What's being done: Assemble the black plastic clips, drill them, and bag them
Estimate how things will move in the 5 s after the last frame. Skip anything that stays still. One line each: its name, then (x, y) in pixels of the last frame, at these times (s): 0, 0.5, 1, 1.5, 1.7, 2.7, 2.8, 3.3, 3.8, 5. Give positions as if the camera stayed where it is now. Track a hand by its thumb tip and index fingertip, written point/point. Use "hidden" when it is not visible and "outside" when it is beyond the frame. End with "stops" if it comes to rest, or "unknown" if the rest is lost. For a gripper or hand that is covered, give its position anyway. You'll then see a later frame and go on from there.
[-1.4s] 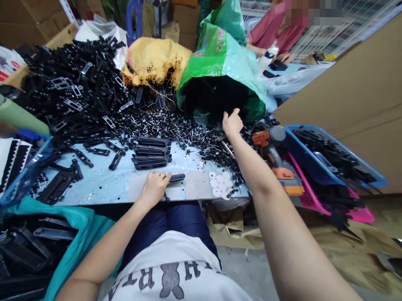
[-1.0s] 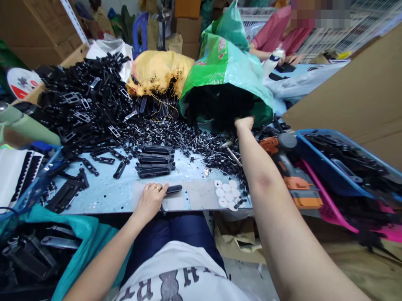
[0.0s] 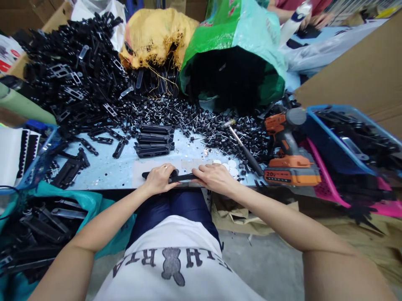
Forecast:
black plastic clip body: (160, 175) (173, 172) (173, 172) (173, 172) (173, 172) (177, 170) (177, 170) (175, 177) (180, 218) (154, 164)
black plastic strip: (187, 176) (195, 180) (195, 180) (195, 180) (195, 180) (193, 175) (194, 175) (205, 173) (194, 227) hidden
left hand: (180, 184)/(175, 173) (192, 139)/(195, 140) (148, 170)/(155, 173) (157, 174)/(161, 168) (161, 175)/(163, 168) (182, 181)/(178, 167) (183, 178)/(174, 170) (171, 170)/(164, 176) (163, 210)/(168, 209) (121, 154)/(115, 152)
right hand: (193, 180)/(197, 175) (206, 158)/(205, 155) (205, 147)/(201, 142) (190, 169)/(188, 169) (190, 168)/(189, 170) (191, 181)/(201, 172) (192, 181)/(206, 174) (176, 188)/(174, 169) (191, 216)/(196, 207) (180, 88)/(190, 79)

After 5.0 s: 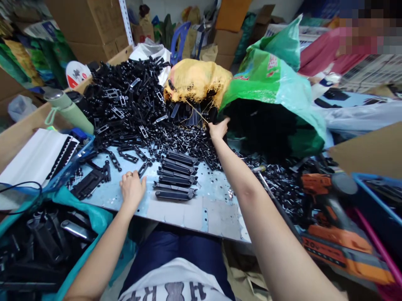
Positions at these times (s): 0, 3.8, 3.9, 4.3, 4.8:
black plastic clip body: hidden (190, 211) (190, 210) (189, 218) (185, 219)
black plastic strip: hidden hidden hidden (302, 167) (222, 237)
left hand: (144, 177)/(138, 173) (185, 213)/(194, 208) (185, 213)/(193, 207) (205, 214)/(204, 199) (210, 225)/(210, 212)

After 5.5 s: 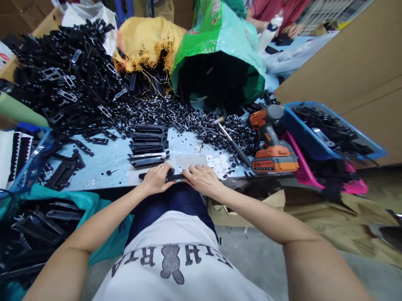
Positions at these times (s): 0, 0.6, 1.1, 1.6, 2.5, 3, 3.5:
black plastic clip body: (156, 175) (166, 171) (166, 171) (167, 171) (169, 171) (156, 177) (175, 174)
black plastic strip: (180, 176) (185, 174) (192, 173) (192, 173) (193, 173) (195, 175) (187, 177)
small black-headed screw: (111, 172) (109, 172) (144, 171) hidden hidden hidden hidden
left hand: (175, 181)/(171, 170) (113, 171)/(108, 166) (143, 173)/(143, 172) (146, 171)/(151, 174) (163, 180)/(161, 174) (162, 182)/(158, 187) (169, 186)/(167, 176)
right hand: (183, 180)/(186, 174) (189, 169)/(190, 162) (184, 132)/(183, 128) (183, 159)/(182, 157) (184, 177)/(179, 169) (155, 176)/(148, 169) (179, 185)/(181, 168)

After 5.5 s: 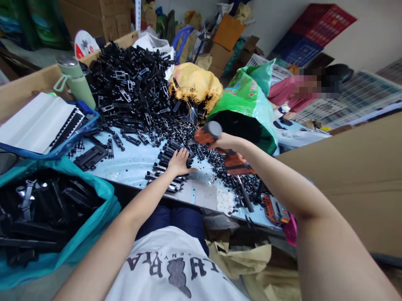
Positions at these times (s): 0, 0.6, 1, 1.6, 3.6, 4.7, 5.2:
orange and grey cordless drill: (223, 147) (190, 131) (186, 136) (181, 152) hidden hidden hidden
left hand: (196, 169)/(188, 152) (195, 170)/(187, 153) (197, 170)/(187, 153) (190, 182)/(184, 165) (184, 171)/(180, 159) unknown
right hand: (202, 147)/(204, 145) (184, 142)/(186, 140) (181, 148)/(183, 147) (174, 162)/(177, 158) unknown

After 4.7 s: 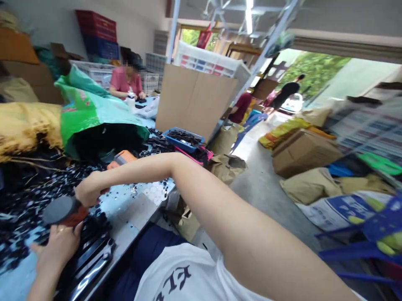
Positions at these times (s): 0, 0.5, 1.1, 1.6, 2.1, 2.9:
orange and grey cordless drill: hidden hidden (107, 195) (106, 206) (109, 215) hidden
stack of assembled black clips: (85, 251) (85, 251) (85, 251) (85, 251) (85, 251) (73, 250)

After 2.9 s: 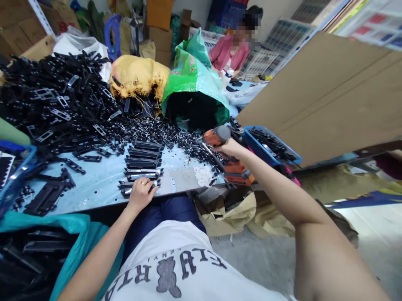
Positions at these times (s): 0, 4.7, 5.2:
teal bag of black clips: (47, 258) outside outside
left hand: (156, 187)/(155, 184) outside outside

